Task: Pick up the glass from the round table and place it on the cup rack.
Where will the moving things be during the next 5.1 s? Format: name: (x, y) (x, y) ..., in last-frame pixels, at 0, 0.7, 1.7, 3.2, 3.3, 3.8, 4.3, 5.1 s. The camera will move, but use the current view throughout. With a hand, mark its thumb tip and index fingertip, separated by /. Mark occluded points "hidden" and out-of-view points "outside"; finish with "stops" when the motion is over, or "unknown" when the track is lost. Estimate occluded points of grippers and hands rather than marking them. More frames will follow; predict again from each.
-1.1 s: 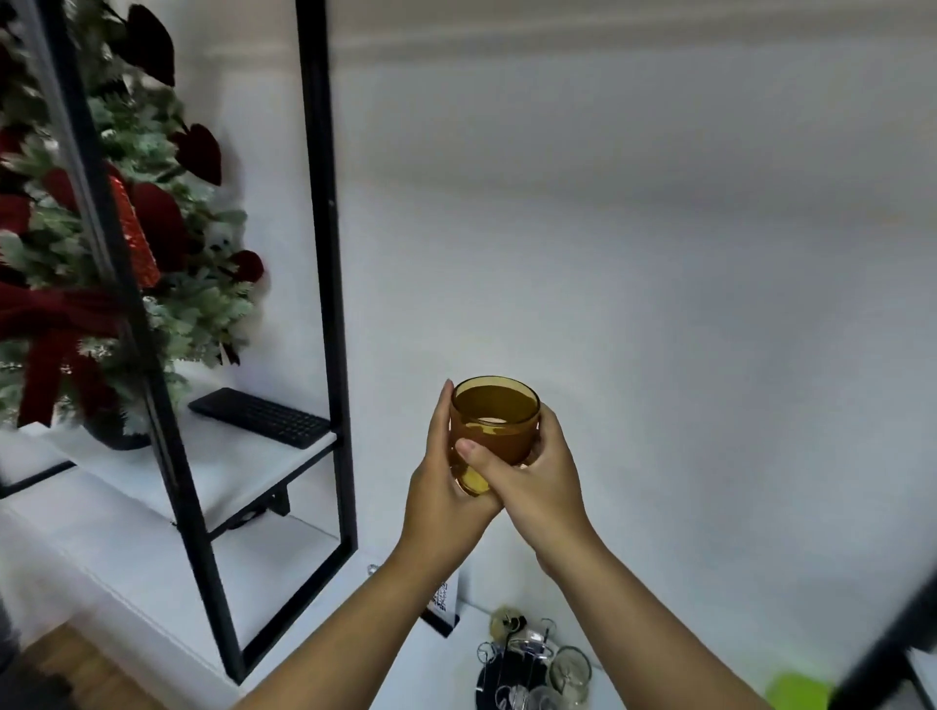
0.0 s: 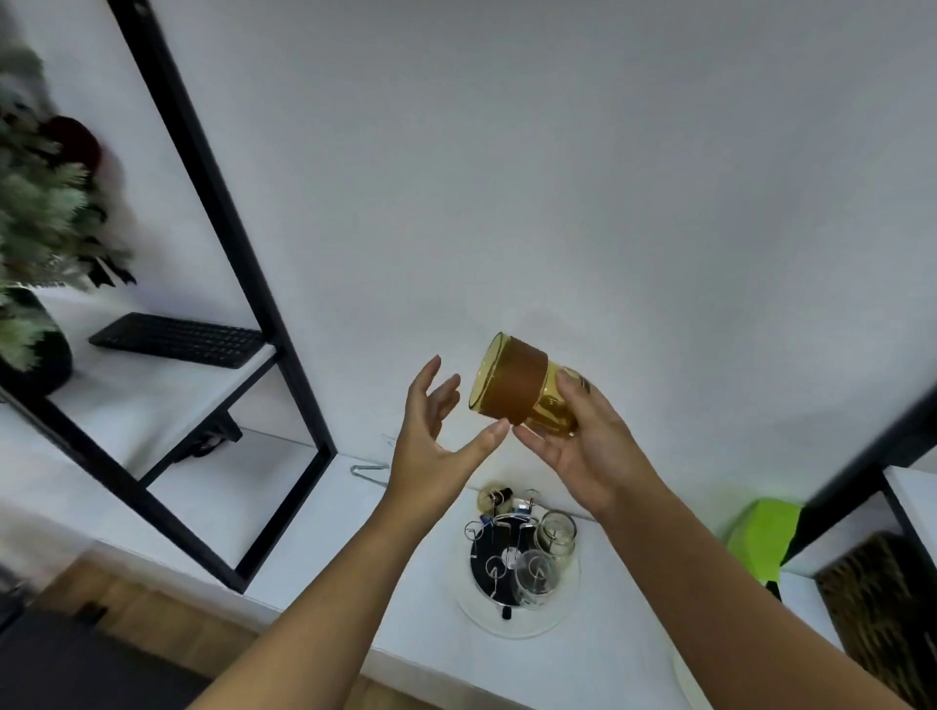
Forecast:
amber glass with brown band: (524, 386) (483, 479) (487, 554) (481, 566) (479, 565) (479, 560) stops
left hand: (510, 431)/(444, 358) (491, 512)/(471, 447) (507, 579)/(482, 532) (492, 586)/(475, 543) (490, 585)/(474, 541) (488, 582)/(476, 537) (488, 585)/(475, 530) (507, 576)/(492, 532)
right hand: (553, 378)/(545, 375) (458, 504)/(479, 436) (527, 605)/(533, 547) (508, 599)/(520, 554) (505, 599)/(517, 555) (498, 603)/(513, 552) (508, 610)/(521, 559) (516, 593)/(534, 550)

